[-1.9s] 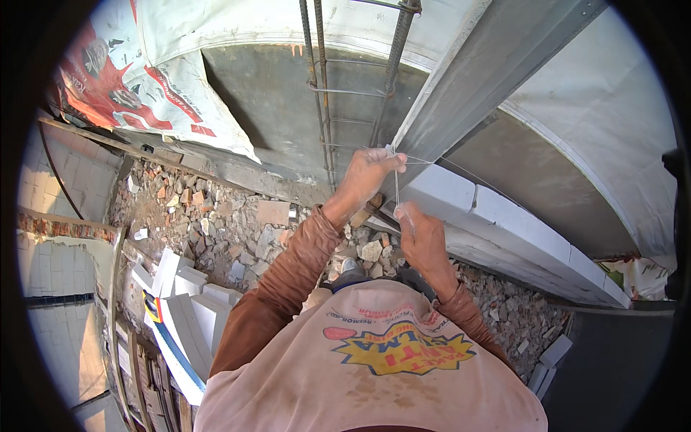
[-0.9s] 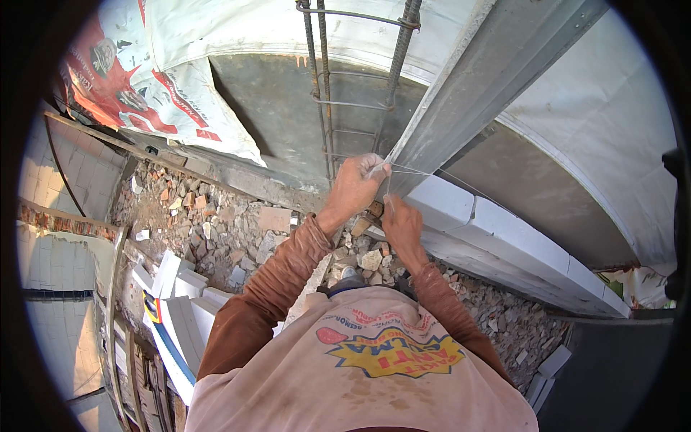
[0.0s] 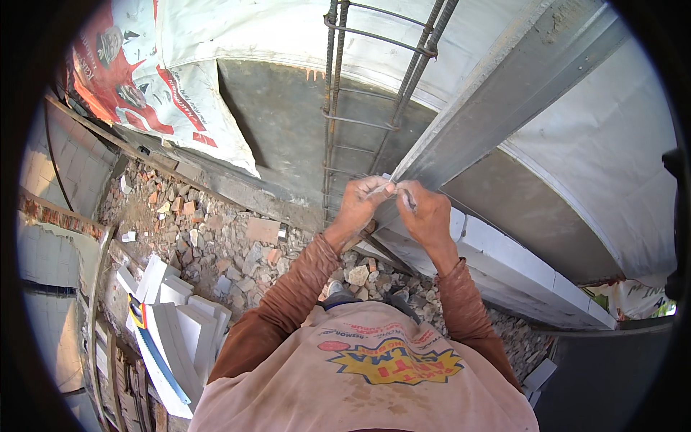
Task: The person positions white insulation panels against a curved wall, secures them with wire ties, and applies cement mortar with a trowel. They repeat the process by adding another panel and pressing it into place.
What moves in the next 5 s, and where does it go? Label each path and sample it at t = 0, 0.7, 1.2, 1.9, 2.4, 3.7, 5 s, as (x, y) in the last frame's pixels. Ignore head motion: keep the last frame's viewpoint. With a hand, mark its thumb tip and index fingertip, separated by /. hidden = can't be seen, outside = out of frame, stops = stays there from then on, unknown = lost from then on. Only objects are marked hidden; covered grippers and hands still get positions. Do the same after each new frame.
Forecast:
thin white string line: (395, 189) (397, 207) (395, 198) (386, 196) (396, 184) (389, 180) (389, 176)
left hand: (393, 186)/(397, 189) (387, 193)/(386, 197) (388, 175)/(385, 174) (381, 177)/(379, 179) (392, 186)/(385, 183) (378, 176)/(375, 179) (381, 177)/(377, 178)
right hand: (399, 195)/(403, 190) (410, 233)/(407, 239) (404, 241)/(401, 248) (373, 244)/(378, 246) (386, 222)/(390, 210) (375, 181)/(366, 180) (379, 184)/(369, 185)

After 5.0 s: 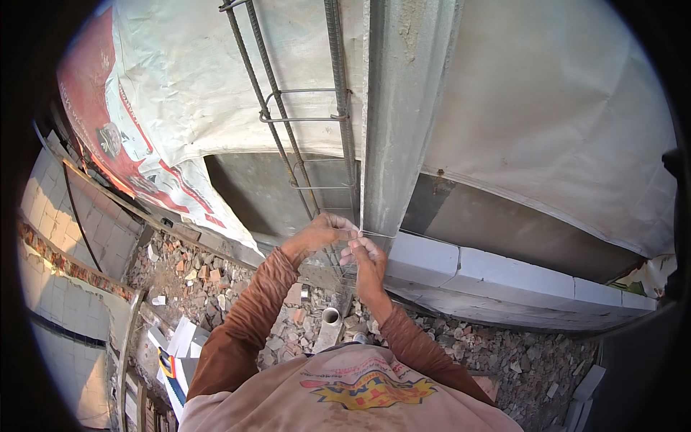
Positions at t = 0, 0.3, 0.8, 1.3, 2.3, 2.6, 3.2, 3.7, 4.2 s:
thin white string line: (364, 232) (363, 233) (363, 234) (360, 233) (362, 232) (362, 233) (361, 244) (351, 229) (350, 226)
left hand: (356, 235)/(355, 236) (356, 237)/(356, 235) (354, 236)/(356, 236) (354, 235)/(354, 236) (359, 237)/(356, 236) (357, 240)/(360, 239) (360, 239)/(357, 236) (346, 227)/(344, 225) (333, 233)/(323, 215)
right hand: (354, 242)/(348, 243) (354, 242)/(350, 240) (355, 243)/(346, 241) (356, 243)/(354, 240) (353, 245)/(357, 238) (357, 246)/(351, 244) (359, 267)/(362, 259) (378, 296)/(379, 290) (422, 331)/(420, 330)

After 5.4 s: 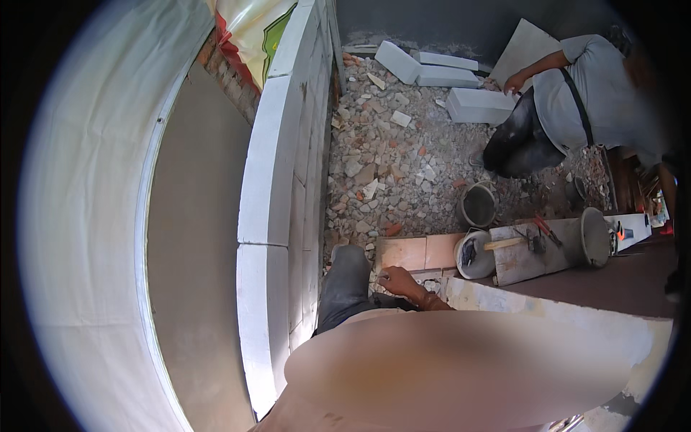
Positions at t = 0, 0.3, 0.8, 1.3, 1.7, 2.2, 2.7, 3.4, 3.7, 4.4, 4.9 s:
left hand: (316, 325)/(320, 328) (312, 279)/(315, 284) (306, 223)/(309, 229) (319, 193)/(320, 199) (330, 161)/(330, 168) (340, 120)/(339, 126) (353, 51)/(351, 56) (359, 4)/(360, 7) outside outside outside
right hand: (379, 279)/(381, 276) (376, 226)/(382, 227) (410, 180)/(413, 186) (427, 165)/(429, 175) (438, 126)/(442, 133) (413, 92)/(415, 96) (422, 99)/(419, 101) (417, 37)/(420, 40) (389, 5)/(388, 8) outside outside

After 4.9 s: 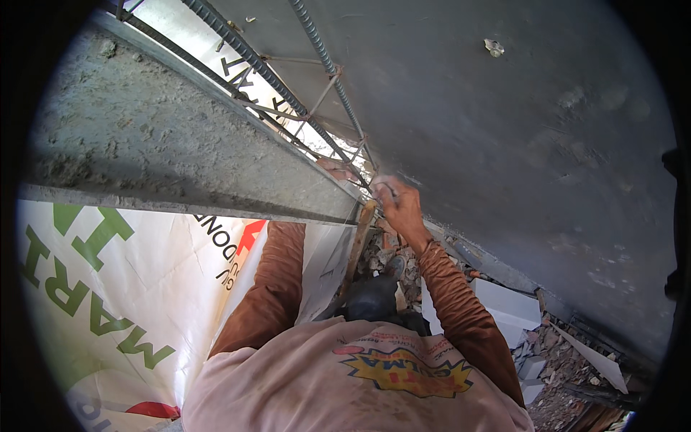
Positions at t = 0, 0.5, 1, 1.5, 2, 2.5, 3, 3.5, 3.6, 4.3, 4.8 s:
thin white string line: (358, 184) (356, 176) (330, 218) (346, 266) (384, 209) (389, 191) (388, 169) (381, 152) (383, 153) (384, 152) (381, 162)
left hand: (346, 175)/(352, 173) (327, 166)/(333, 167) (284, 191)/(289, 190) (324, 276)/(326, 271) (377, 286)/(378, 273) (329, 226)/(324, 222) (332, 177)/(330, 179) (318, 145)/(321, 155) (320, 145)/(323, 156) (317, 135)/(321, 147) (296, 159)/(303, 166)
right hand: (380, 186)/(376, 183) (374, 168)/(370, 161) (402, 220)/(397, 216) (368, 253)/(362, 255) (400, 226)/(397, 226) (420, 203)/(419, 204) (416, 181)/(413, 182) (420, 170)/(416, 172) (424, 169)/(421, 172) (433, 164)/(428, 167) (439, 172)/(435, 175)

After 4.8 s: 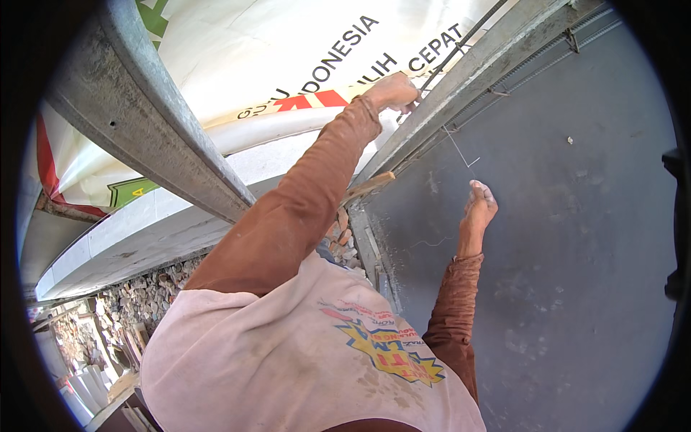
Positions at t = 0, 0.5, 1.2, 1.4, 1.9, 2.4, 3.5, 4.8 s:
left hand: (420, 98)/(411, 105) (405, 110)/(394, 114) (418, 105)/(412, 114) (424, 104)/(418, 113) (433, 103)/(430, 111) (426, 98)/(420, 105) (435, 104)/(429, 113) (432, 100)/(426, 110)
right hand: (477, 183)/(472, 183) (485, 177)/(481, 177) (488, 177)/(484, 176) (489, 174)/(487, 174) (492, 178)/(488, 175) (486, 184)/(483, 183) (489, 182)/(486, 181) (491, 179)/(487, 179)

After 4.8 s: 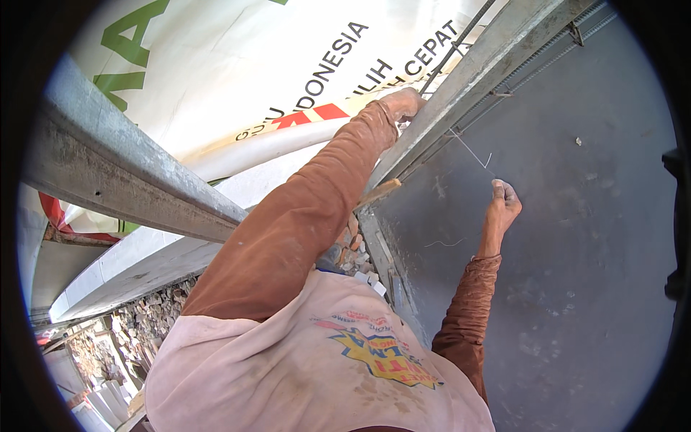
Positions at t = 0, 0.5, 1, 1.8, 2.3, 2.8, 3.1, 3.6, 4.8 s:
thin white string line: (470, 150) (467, 152) (456, 161) (414, 173) (365, 150) (406, 116) (422, 130) (432, 130) (438, 130)
left hand: (433, 104)/(427, 115) (390, 126)/(383, 126) (393, 143)/(392, 138) (392, 245)/(395, 219) (318, 150)/(341, 149) (342, 47)/(359, 53) (403, 41)/(409, 52) (433, 57)/(443, 71) (477, 91)/(478, 96)
right hand: (498, 182)/(495, 182) (495, 186)/(492, 184) (467, 203)/(461, 205) (416, 177)/(408, 176) (389, 143)/(380, 141) (424, 154)/(417, 152) (464, 153)/(458, 148) (470, 103)/(449, 97) (464, 108)/(456, 104)

